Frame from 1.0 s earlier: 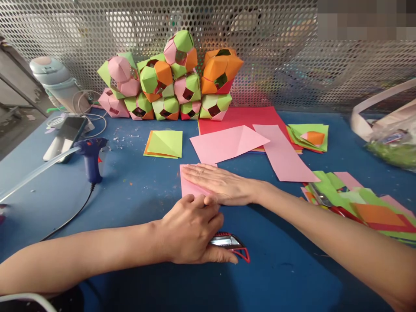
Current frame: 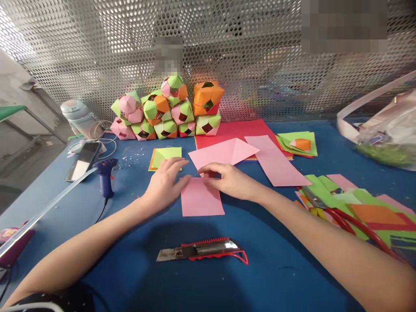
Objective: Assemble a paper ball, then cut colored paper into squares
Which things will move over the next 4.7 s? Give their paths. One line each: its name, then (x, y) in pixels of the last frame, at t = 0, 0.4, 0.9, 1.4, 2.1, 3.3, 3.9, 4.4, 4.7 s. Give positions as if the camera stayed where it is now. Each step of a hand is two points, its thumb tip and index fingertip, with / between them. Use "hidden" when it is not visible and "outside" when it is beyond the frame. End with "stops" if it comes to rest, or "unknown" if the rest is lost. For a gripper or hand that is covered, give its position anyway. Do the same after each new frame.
folded pink paper square: (202, 197) (200, 199) (197, 188) (200, 174) (199, 179) (202, 179) (202, 180) (206, 187) (207, 189)
red utility knife: (203, 250) (203, 250) (203, 250) (203, 250) (203, 250) (203, 250) (216, 245) (266, 199) (264, 201)
left hand: (191, 178)/(192, 168) (192, 181)/(193, 188) (184, 175)/(183, 185) (185, 181)/(183, 183) (184, 199)/(192, 200) (184, 199)/(181, 201) (198, 183)/(198, 168) (192, 175)/(198, 171) (191, 176)/(195, 177)
right hand: (205, 179)/(197, 176) (197, 182)/(196, 181) (219, 166)/(226, 174) (213, 168)/(210, 176) (213, 197)/(206, 197) (230, 201)/(231, 210) (249, 253)/(221, 246) (280, 205)/(270, 194) (276, 205)/(267, 196)

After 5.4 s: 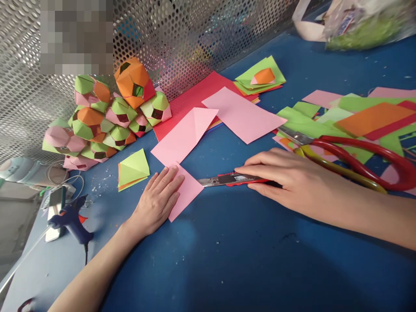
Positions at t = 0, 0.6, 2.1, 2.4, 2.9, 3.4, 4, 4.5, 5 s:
red utility knife: (243, 179) (244, 181) (243, 186) (244, 187) (242, 191) (241, 193) (240, 196) (237, 200) (233, 204)
right hand: (251, 179)/(234, 172) (252, 181)/(235, 177) (251, 190)/(234, 185) (248, 190)/(232, 186) (249, 194)/(232, 191) (249, 196)/(231, 193) (246, 202)/(229, 196) (242, 204)/(226, 199) (240, 208)/(222, 205)

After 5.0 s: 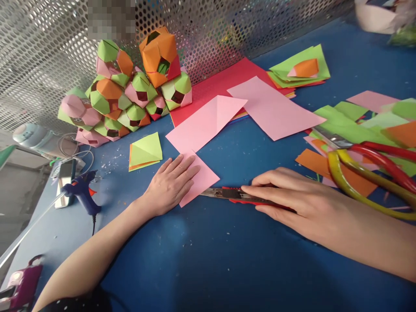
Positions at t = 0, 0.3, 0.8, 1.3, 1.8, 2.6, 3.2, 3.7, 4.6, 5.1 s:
folded pink paper square: (198, 179) (198, 178) (199, 179) (199, 179) (199, 179) (199, 179) (199, 179) (199, 180) (191, 182) (186, 185)
red utility knife: (248, 197) (247, 198) (247, 200) (245, 203) (242, 205) (238, 209) (236, 209) (233, 217) (233, 222) (233, 222)
right hand: (257, 201)/(237, 195) (259, 203)/(238, 198) (256, 205)/(235, 200) (253, 207)/(234, 201) (247, 209)/(230, 205) (243, 213)/(225, 208) (242, 214)/(223, 210) (241, 219)/(222, 216) (230, 191)/(218, 184) (182, 153)/(182, 150)

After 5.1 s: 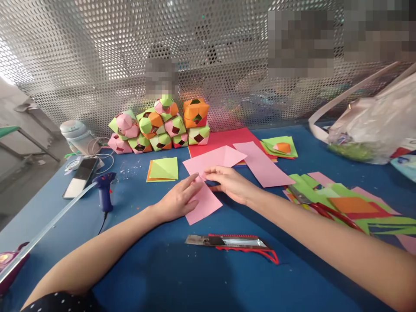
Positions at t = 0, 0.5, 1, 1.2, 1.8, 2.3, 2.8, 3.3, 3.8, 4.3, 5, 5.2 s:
folded pink paper square: (202, 201) (201, 203) (200, 189) (199, 182) (161, 171) (169, 173) (164, 171) stops
creased pink paper sheet: (214, 159) (214, 159) (214, 159) (214, 159) (212, 164) (216, 167) (216, 164) (211, 172) (218, 172) (209, 191) stops
left hand: (196, 201)/(204, 186) (196, 203)/(203, 180) (194, 194)/(191, 169) (185, 183)/(182, 165) (157, 163)/(153, 158) (167, 171)/(171, 163) (198, 168)/(196, 162) (192, 184)/(193, 170) (192, 197)/(196, 181) (189, 195)/(195, 183) (186, 196)/(198, 193) (186, 196)/(198, 193)
right hand: (204, 175)/(203, 173) (201, 189)/(199, 173) (208, 181)/(209, 169) (209, 174)/(212, 165) (210, 176)/(209, 168) (205, 190)/(203, 189) (222, 175)/(221, 173) (221, 161)/(221, 158) (226, 161)/(226, 156) (220, 200)/(209, 200) (221, 209)/(215, 209) (222, 209)/(214, 210)

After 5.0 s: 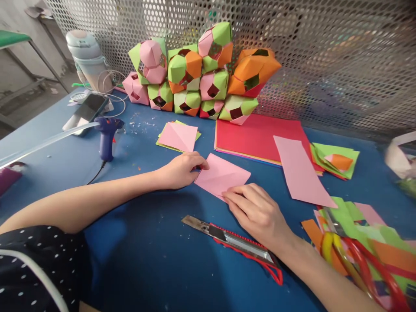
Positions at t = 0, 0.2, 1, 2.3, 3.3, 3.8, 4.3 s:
creased pink paper sheet: (222, 177) (222, 176) (223, 176) (229, 176) stops
left hand: (194, 172)/(208, 172) (193, 172)/(208, 173) (198, 179)/(209, 174) (207, 187)/(202, 193) (222, 209)/(217, 195) (220, 209)/(215, 195) (221, 209)/(213, 195)
right hand: (230, 198)/(222, 196) (231, 199)/(221, 197) (230, 200)/(220, 198) (237, 205)/(230, 210) (250, 204)/(230, 206) stops

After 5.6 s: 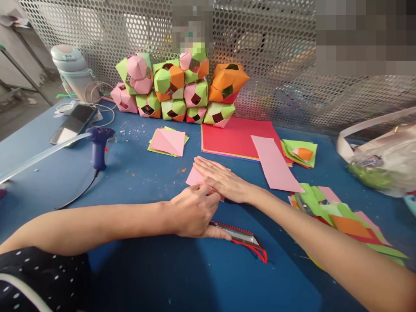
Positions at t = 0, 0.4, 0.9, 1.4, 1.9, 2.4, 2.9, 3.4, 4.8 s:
creased pink paper sheet: (198, 178) (198, 176) (208, 176) (205, 176) (211, 178) (210, 163) (204, 180) (211, 181) (209, 179)
left hand: (232, 245)/(215, 206) (231, 241)/(214, 204) (229, 240)/(211, 207) (228, 243)/(217, 203) (228, 230)/(208, 206) (197, 160)/(193, 142) (186, 171)/(198, 164) (199, 175)/(205, 176) (180, 199)/(181, 204)
right hand: (203, 180)/(192, 166) (196, 178)/(191, 159) (228, 196)/(226, 171) (198, 180)/(184, 166) (210, 162)/(203, 152) (225, 166)/(227, 164) (230, 221)/(224, 207) (241, 208)/(221, 200) (239, 209)/(226, 211)

